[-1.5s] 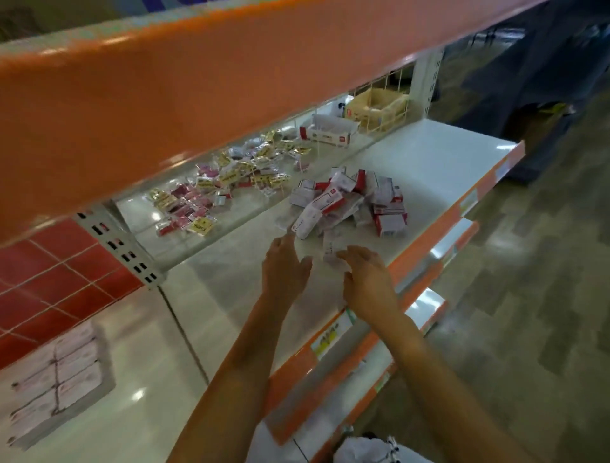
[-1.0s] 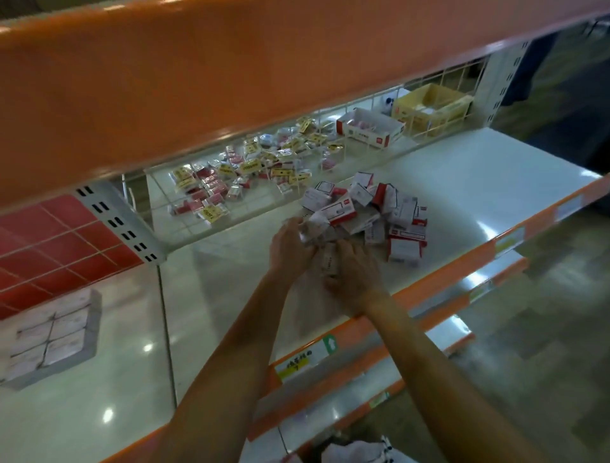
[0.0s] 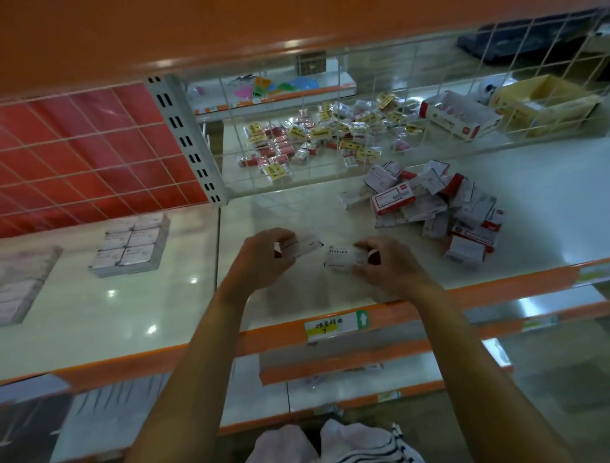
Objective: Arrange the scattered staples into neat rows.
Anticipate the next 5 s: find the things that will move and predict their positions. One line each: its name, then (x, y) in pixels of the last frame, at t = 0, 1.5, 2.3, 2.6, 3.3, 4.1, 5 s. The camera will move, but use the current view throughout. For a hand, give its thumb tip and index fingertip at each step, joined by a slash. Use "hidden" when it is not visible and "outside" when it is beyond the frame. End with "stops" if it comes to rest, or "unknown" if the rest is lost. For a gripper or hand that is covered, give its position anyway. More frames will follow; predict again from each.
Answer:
white staples box: (301, 246) (40, 311) outside outside outside outside outside
white staples box: (345, 258) (96, 302) (28, 295) (17, 265) (29, 253) stops
left hand: (291, 258)/(292, 233) (29, 326)/(41, 291) outside outside outside outside outside
right hand: (349, 264)/(353, 241) (116, 309)/(110, 279) (45, 301)/(42, 274) (26, 270)/(33, 243) (39, 259)/(46, 236) (42, 260)/(47, 240) (14, 254)/(32, 236)

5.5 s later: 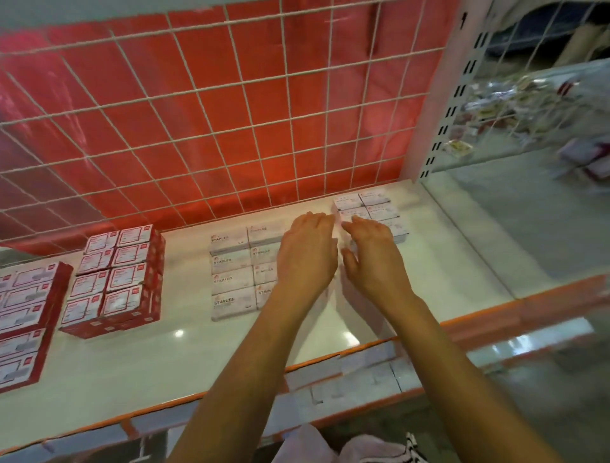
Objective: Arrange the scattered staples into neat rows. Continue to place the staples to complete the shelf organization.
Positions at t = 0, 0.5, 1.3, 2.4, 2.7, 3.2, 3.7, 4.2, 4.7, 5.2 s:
flat red and white staple box: hidden outside outside outside (573, 236) (502, 269) (376, 303) (294, 310) (250, 294) (216, 277)
small red and white staple box: hidden outside outside outside outside (563, 260) (435, 292) (338, 288) (294, 256) (252, 250)
left hand: (332, 233)/(332, 206) (509, 264)/(511, 243) outside (609, 209)/(603, 192) (572, 247)/(559, 225) (504, 287)/(486, 258) (375, 325)/(356, 292) (292, 329)/(274, 297) (248, 306)/(230, 283) (208, 291)/(202, 260)
right hand: (344, 247)/(343, 220) (524, 267)/(517, 242) outside outside outside (562, 232)/(538, 250) (421, 306)/(411, 282) (336, 297)/(326, 270) (290, 265)/(285, 236) (255, 255)/(255, 226)

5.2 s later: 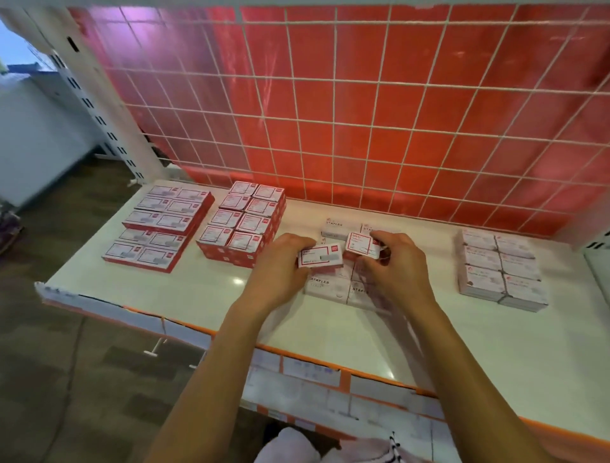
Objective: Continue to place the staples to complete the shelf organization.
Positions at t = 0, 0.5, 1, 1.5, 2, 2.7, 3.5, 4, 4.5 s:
flat red and white staple box: (320, 256) (262, 241) (226, 237) (207, 227) (205, 223) (194, 228) (127, 231) stops
small red and white staple box: (363, 246) (303, 239) (263, 266) (232, 279) (229, 270) (215, 270) stops
left hand: (310, 265)/(315, 236) (252, 253)/(259, 223) (217, 252)/(220, 220) (198, 238)/(203, 208) (196, 233)/(203, 205) (183, 238)/(193, 210) (115, 239)/(126, 215) (119, 239)/(127, 214) (119, 239)/(125, 209)
right hand: (362, 252)/(372, 225) (306, 246)/(322, 219) (265, 274)/(276, 249) (233, 283)/(250, 265) (231, 275)/(255, 256) (219, 251)/(235, 223) (140, 248)/(152, 228) (150, 246)/(161, 229) (150, 248)/(162, 230)

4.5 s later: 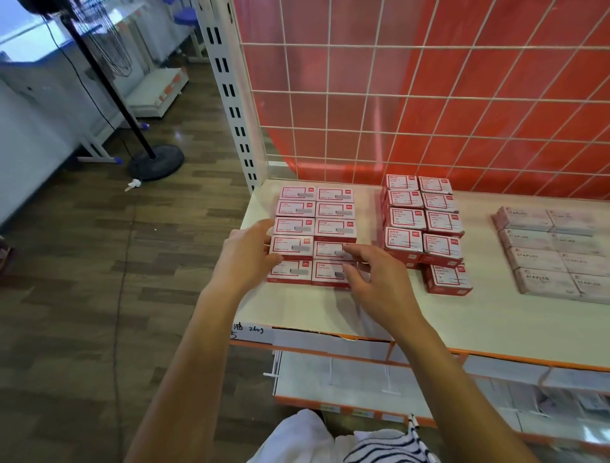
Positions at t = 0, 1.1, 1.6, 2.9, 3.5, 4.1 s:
left hand: (284, 255)/(277, 218) (407, 248)/(389, 236) (406, 253)/(387, 237) (406, 251)/(389, 240) (405, 254)/(386, 245) (410, 251)/(391, 242)
right hand: (343, 262)/(343, 239) (458, 254)/(457, 239) (449, 261)/(457, 235) (435, 258)/(461, 235) (416, 279)/(476, 243) (443, 248)/(445, 245)

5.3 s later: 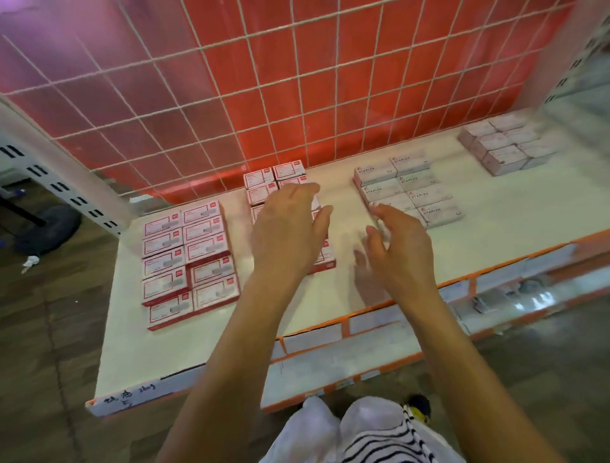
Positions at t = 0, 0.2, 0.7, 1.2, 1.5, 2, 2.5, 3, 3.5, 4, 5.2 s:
left hand: (328, 200)/(316, 179) (408, 215)/(401, 187) outside outside outside outside outside outside outside outside outside/(588, 242)
right hand: (370, 227)/(372, 209) (429, 233)/(433, 215) outside outside outside outside outside outside outside outside outside

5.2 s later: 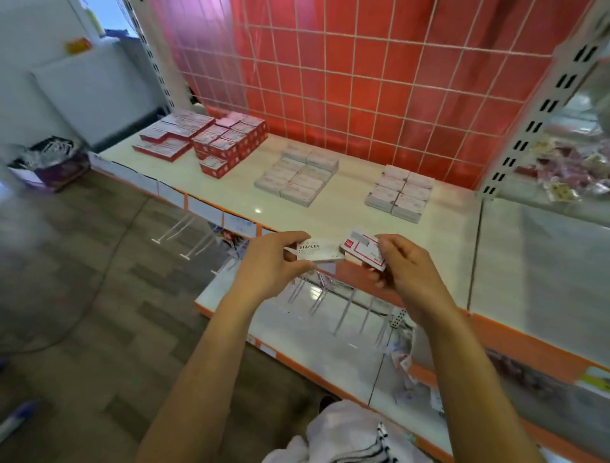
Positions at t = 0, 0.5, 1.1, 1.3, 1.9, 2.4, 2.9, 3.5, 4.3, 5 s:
white staples box: (319, 250) (290, 206) (262, 172) (255, 168) (262, 169) (279, 158) (286, 159) stops
flat red and white staple box: (363, 251) (323, 212) (293, 185) (277, 183) (269, 182) (289, 187) (298, 183) (303, 183) (269, 171) (187, 154)
left hand: (313, 261)/(309, 233) (284, 213)/(282, 193) (256, 173)/(258, 168) (247, 178)/(250, 159) (254, 178)/(264, 160) (272, 164)/(281, 146) (276, 162)/(284, 141) (274, 156)/(278, 139) (265, 179)/(274, 161) (185, 160)/(198, 142)
right hand: (382, 240)/(367, 242) (323, 217)/(320, 190) (287, 186)/(290, 164) (273, 178)/(277, 160) (271, 171)/(270, 157) (291, 187)/(295, 163) (298, 182)/(305, 162) (307, 178)/(313, 166) (264, 180)/(281, 145) (180, 154)/(191, 131)

